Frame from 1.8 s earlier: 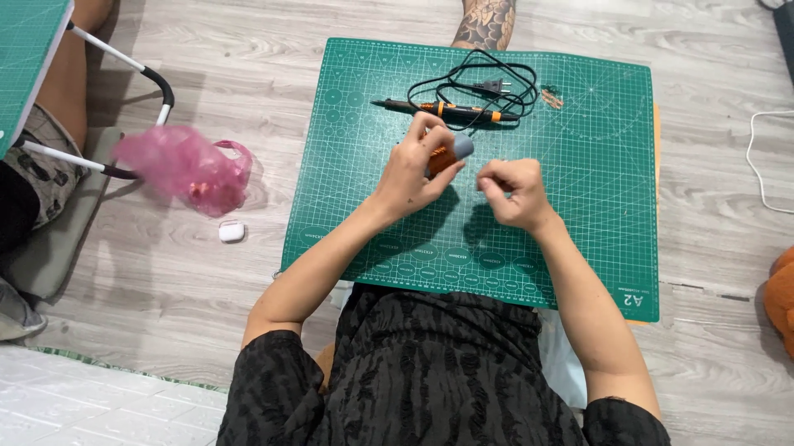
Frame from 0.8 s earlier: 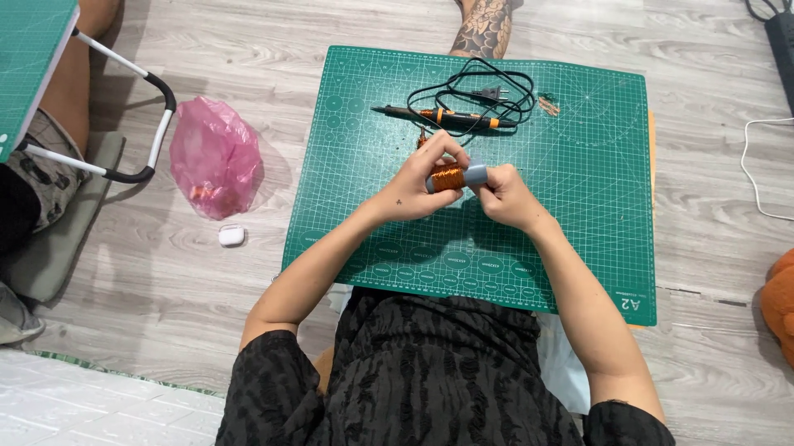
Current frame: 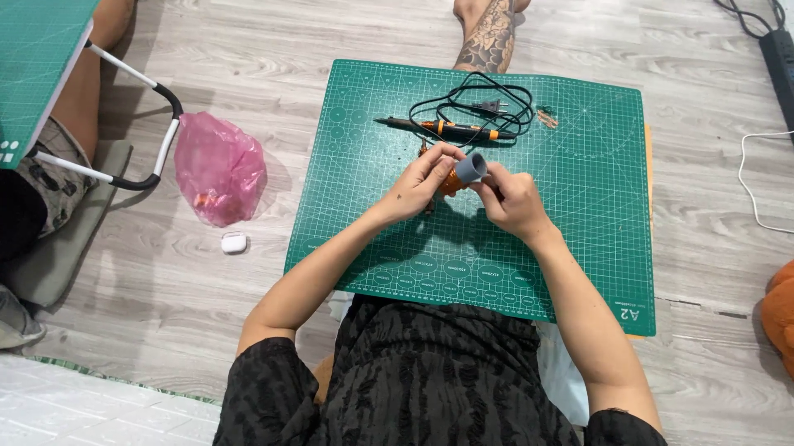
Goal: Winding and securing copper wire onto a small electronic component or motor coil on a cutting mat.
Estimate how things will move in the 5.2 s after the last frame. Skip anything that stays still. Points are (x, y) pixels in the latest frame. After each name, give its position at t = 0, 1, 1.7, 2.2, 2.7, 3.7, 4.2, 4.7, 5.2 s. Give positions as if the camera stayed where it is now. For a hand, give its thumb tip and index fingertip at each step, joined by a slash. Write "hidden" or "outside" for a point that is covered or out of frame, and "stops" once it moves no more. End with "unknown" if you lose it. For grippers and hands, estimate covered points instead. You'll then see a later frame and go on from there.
gray tube spool of copper wire: (463, 173) (451, 161) (460, 169) (461, 166) (457, 164) (457, 169) (442, 165) (418, 148) (385, 125)
left hand: (449, 159)/(468, 156) (457, 170)/(463, 150) (449, 164)/(456, 154) (452, 158)/(457, 151) (459, 166)/(458, 152) (452, 165)/(470, 139) (460, 175)/(463, 153) (446, 159)/(438, 149) (414, 131)/(405, 124)
right hand: (479, 178)/(469, 172) (477, 170)/(468, 170) (472, 173)/(462, 157) (472, 173)/(462, 156) (472, 173)/(460, 157) (467, 176)/(463, 157) (466, 178)/(461, 168) (482, 165)/(476, 161) (500, 154)/(500, 144)

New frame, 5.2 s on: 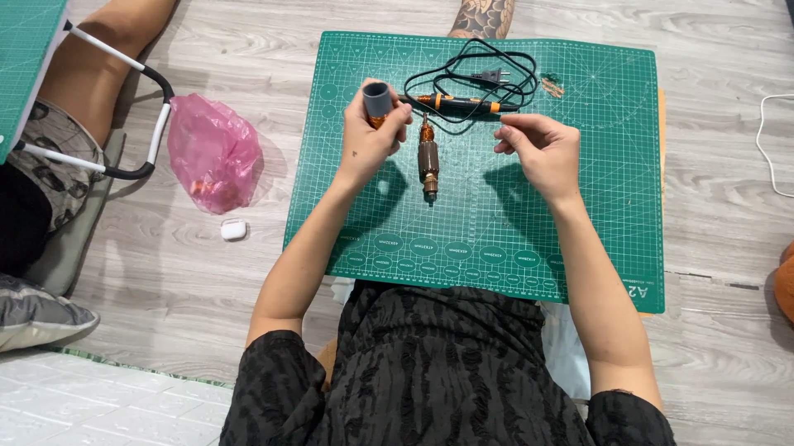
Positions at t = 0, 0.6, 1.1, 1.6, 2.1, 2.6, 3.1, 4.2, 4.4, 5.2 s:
gray tube spool of copper wire: (377, 104) (322, 78) (324, 78) (318, 76) (328, 81) (298, 74) (315, 77) (438, 154) (444, 163) (458, 161)
left hand: (409, 109)/(399, 101) (354, 77)/(343, 72) (355, 79)/(342, 75) (350, 77)/(337, 74) (356, 89)/(349, 78) (324, 74)/(314, 68) (345, 81)/(335, 71) (457, 160)/(452, 153) (463, 171)/(458, 164) (464, 168)/(474, 144)
right hand: (503, 130)/(503, 119) (514, 123)/(510, 114) (538, 108)/(532, 104) (549, 104)/(541, 101) (533, 114)/(534, 104) (538, 109)/(540, 105) (539, 118)/(552, 95) (464, 166)/(453, 171) (463, 170)/(454, 175) (471, 155)/(470, 153)

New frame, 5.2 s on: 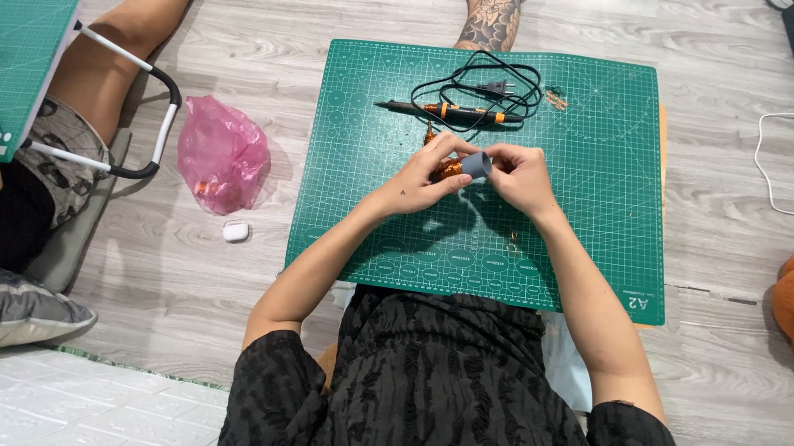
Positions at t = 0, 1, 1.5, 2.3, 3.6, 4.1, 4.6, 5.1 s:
gray tube spool of copper wire: (464, 167) (462, 167) (460, 147) (442, 146) (451, 157) (454, 155) (454, 160) (457, 152)
left hand: (469, 174)/(480, 151) (467, 173)/(480, 151) (461, 155)/(466, 145) (451, 146)/(454, 123) (458, 161)/(465, 146) (461, 162)/(468, 143) (472, 169)/(468, 144) (461, 155)/(458, 132)
right hand: (476, 162)/(475, 159) (475, 158)/(473, 163) (480, 159)/(465, 153) (464, 175)/(454, 175) (476, 161)/(469, 158) (481, 172)/(468, 167) stops

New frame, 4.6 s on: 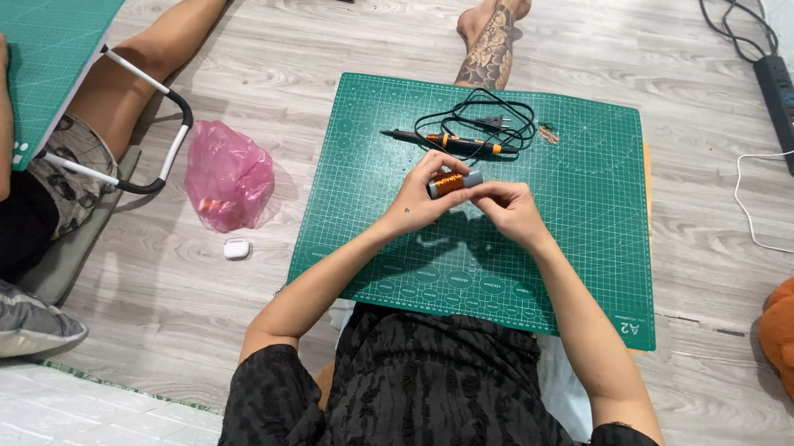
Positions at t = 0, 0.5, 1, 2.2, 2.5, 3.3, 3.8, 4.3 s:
gray tube spool of copper wire: (454, 183) (457, 177) (460, 205) (456, 189) (452, 179) (443, 182) (433, 177) (436, 179)
left hand: (471, 193)/(467, 169) (460, 179)/(458, 158) (468, 213)/(474, 191) (465, 198)/(478, 157) (466, 183)/(472, 166) (467, 194)/(460, 173) (459, 180)/(450, 167) (461, 182)/(452, 170)
right hand: (476, 195)/(464, 194) (476, 192)/(468, 190) (478, 193)/(475, 192) (472, 187)/(471, 194) (474, 187)/(466, 192) (472, 186)/(468, 184) (477, 184)/(489, 170) (479, 181)/(474, 171)

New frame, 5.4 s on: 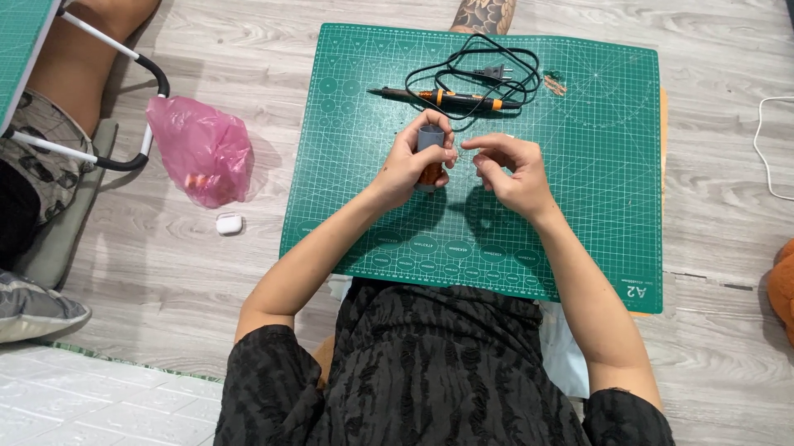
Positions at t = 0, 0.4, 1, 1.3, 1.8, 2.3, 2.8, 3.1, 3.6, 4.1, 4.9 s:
gray tube spool of copper wire: (429, 149) (426, 141) (432, 149) (434, 153) (439, 170) (432, 158) (429, 154) (430, 154) (428, 154) (425, 147) (424, 140)
left hand: (452, 148)/(449, 131) (453, 140)/(444, 129) (445, 151)/(452, 138) (449, 155)/(448, 143) (448, 187)/(453, 169) (452, 169)/(452, 154) (448, 166)/(448, 151) (447, 166)/(447, 153) (448, 167)/(445, 151) (446, 158)/(442, 146) (447, 147)/(442, 133)
right hand: (480, 157)/(464, 145) (478, 159)/(463, 143) (462, 168)/(459, 166) (464, 164)/(463, 162) (461, 175)/(465, 175) (461, 172)/(460, 171) (455, 172)/(457, 175) (455, 172)/(457, 175) (459, 170)/(459, 174) (459, 176)/(465, 181) (471, 152)/(469, 155)

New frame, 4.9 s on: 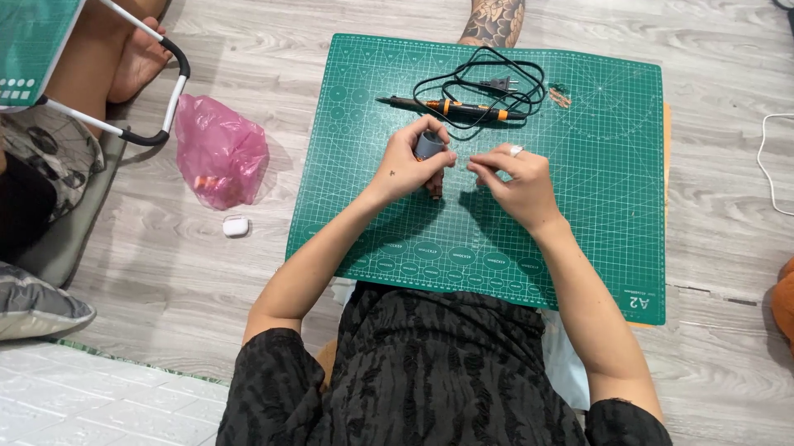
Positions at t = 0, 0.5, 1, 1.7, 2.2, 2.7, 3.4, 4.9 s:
gray tube spool of copper wire: (428, 147) (414, 134) (409, 134) (412, 134) (382, 118) (353, 103) (332, 94) (294, 85)
left hand: (450, 155)/(445, 141) (436, 138)/(430, 128) (432, 135)/(426, 126) (434, 135)/(428, 127) (410, 113)/(397, 105) (378, 94)/(364, 92) (357, 89)/(344, 84) (312, 78)/(303, 74)
right hand: (474, 160)/(472, 162) (471, 173)/(466, 167) (485, 160)/(486, 139) (499, 137)/(502, 119) (512, 134)/(510, 132) (530, 125)/(524, 114) (554, 113)/(556, 112) (515, 145)/(514, 133)

